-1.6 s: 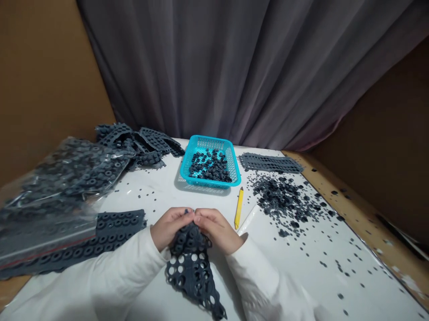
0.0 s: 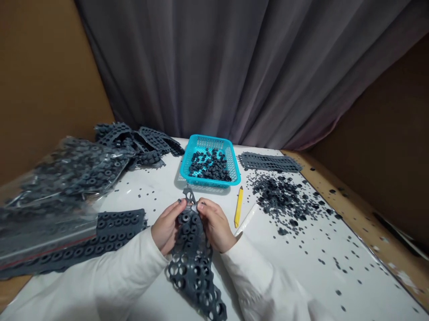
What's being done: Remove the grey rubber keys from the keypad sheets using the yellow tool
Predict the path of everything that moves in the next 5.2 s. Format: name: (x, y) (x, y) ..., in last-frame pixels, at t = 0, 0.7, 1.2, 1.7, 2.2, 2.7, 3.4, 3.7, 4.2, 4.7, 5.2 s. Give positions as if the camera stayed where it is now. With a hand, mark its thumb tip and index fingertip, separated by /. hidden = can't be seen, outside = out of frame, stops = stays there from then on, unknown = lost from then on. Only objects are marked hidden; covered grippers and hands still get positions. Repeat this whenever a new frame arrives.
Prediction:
grey perforated rubber keypad sheet: (193, 254) (192, 248) (192, 253) (192, 251) (193, 253) (188, 246) (192, 248) (191, 246) (189, 247) (191, 252) (193, 241)
left hand: (191, 202)/(191, 207) (184, 196)/(188, 208) (194, 213)/(191, 207) (194, 209)/(191, 207) (192, 209)/(194, 208) (182, 199)/(184, 204) (187, 200)/(187, 202) (185, 196)/(185, 194) (187, 196)/(186, 196) (178, 196)/(179, 194) (179, 193)/(182, 190)
right hand: (197, 204)/(202, 216) (208, 201)/(208, 212) (192, 213)/(196, 219) (196, 213)/(201, 219) (195, 217)/(201, 227) (214, 195)/(218, 210) (220, 171)/(222, 170) (196, 202)/(203, 199) (190, 214)/(198, 221) (195, 203)/(198, 210) (211, 197)/(212, 208)

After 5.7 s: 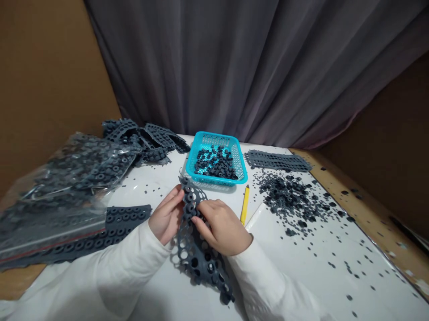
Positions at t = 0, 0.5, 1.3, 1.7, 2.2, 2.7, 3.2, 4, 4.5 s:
grey perforated rubber keypad sheet: (198, 241) (200, 245) (198, 242) (195, 245) (197, 239) (202, 220) (199, 220) (201, 218) (198, 216)
small grey rubber key: hidden hidden hidden hidden hidden (244, 185) (232, 191) hidden hidden
left hand: (188, 191)/(190, 185) (200, 201)/(196, 195) (197, 200)/(195, 191) (199, 203)/(194, 194) (195, 199)/(195, 189) (195, 198)/(192, 187) (192, 199)/(187, 186) (190, 200)/(186, 184) (179, 213)/(180, 188)
right hand: (194, 217)/(199, 221) (201, 207)/(200, 218) (201, 203)/(200, 215) (196, 212)/(200, 222) (205, 197)/(209, 207) (247, 178)/(240, 196) (240, 182)/(230, 202) (258, 178)/(252, 191) (285, 174)/(282, 181)

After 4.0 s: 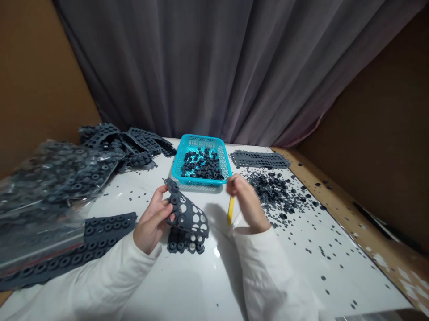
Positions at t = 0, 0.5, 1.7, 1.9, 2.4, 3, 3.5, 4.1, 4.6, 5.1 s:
grey perforated rubber keypad sheet: (187, 220) (184, 219) (181, 223) (181, 226) (185, 224) (182, 233) (173, 240) (170, 221) (170, 220) (164, 219)
small grey rubber key: hidden hidden hidden hidden hidden hidden hidden hidden (201, 203) (210, 195)
left hand: (174, 203)/(171, 188) (164, 218)/(165, 192) (179, 206)/(172, 188) (184, 208)/(178, 190) (179, 200)/(175, 186) (191, 211)/(189, 202) (182, 202)/(184, 211) (169, 196)/(172, 207) (160, 192)/(160, 204) (155, 193)/(158, 197)
right hand: (239, 177)/(235, 190) (266, 172)/(264, 179) (182, 215)/(192, 224) (183, 213)/(188, 225) (189, 199)/(193, 210) (186, 205)/(190, 219) (187, 204)/(190, 214) (197, 194)/(199, 210) (209, 192)/(200, 215) (217, 185)/(212, 203)

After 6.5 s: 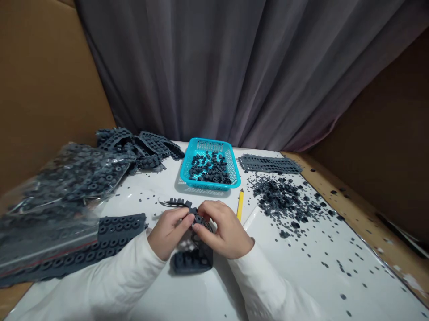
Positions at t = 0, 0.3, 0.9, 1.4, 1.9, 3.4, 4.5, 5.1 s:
grey perforated rubber keypad sheet: (194, 243) (197, 254) (193, 257) (191, 260) (181, 243) (185, 260) (184, 256) (186, 258)
left hand: (194, 216)/(183, 231) (196, 218)/(186, 233) (184, 207)/(186, 229) (194, 211)/(186, 233) (178, 195)/(179, 208) (192, 214)/(181, 235) (193, 208)/(190, 221) (193, 208)/(188, 225)
right hand: (194, 226)/(202, 225) (190, 224)/(204, 233) (188, 223)/(191, 235) (189, 228)/(195, 237) (206, 204)/(205, 223) (191, 222)/(201, 227) (198, 208)/(201, 222) (189, 225)/(196, 231)

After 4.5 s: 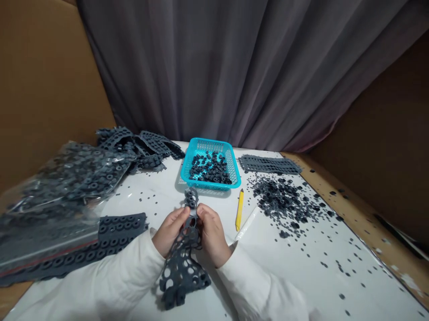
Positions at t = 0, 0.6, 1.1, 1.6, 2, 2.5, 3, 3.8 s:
grey perforated rubber keypad sheet: (184, 255) (187, 258) (187, 252) (188, 249) (187, 256) (187, 242) (191, 237) (190, 236)
left hand: (194, 208)/(191, 220) (193, 208)/(189, 225) (191, 207)/(181, 226) (188, 205)/(181, 224) (190, 207)/(185, 226) (177, 193)/(176, 203) (178, 198)/(181, 205) (181, 203)/(182, 218)
right hand: (198, 208)/(202, 222) (189, 225)/(197, 230) (192, 225)/(202, 232) (216, 181)/(219, 174) (185, 223)/(195, 230) (205, 200)/(208, 218) (228, 190)/(219, 210) (216, 176)/(221, 177)

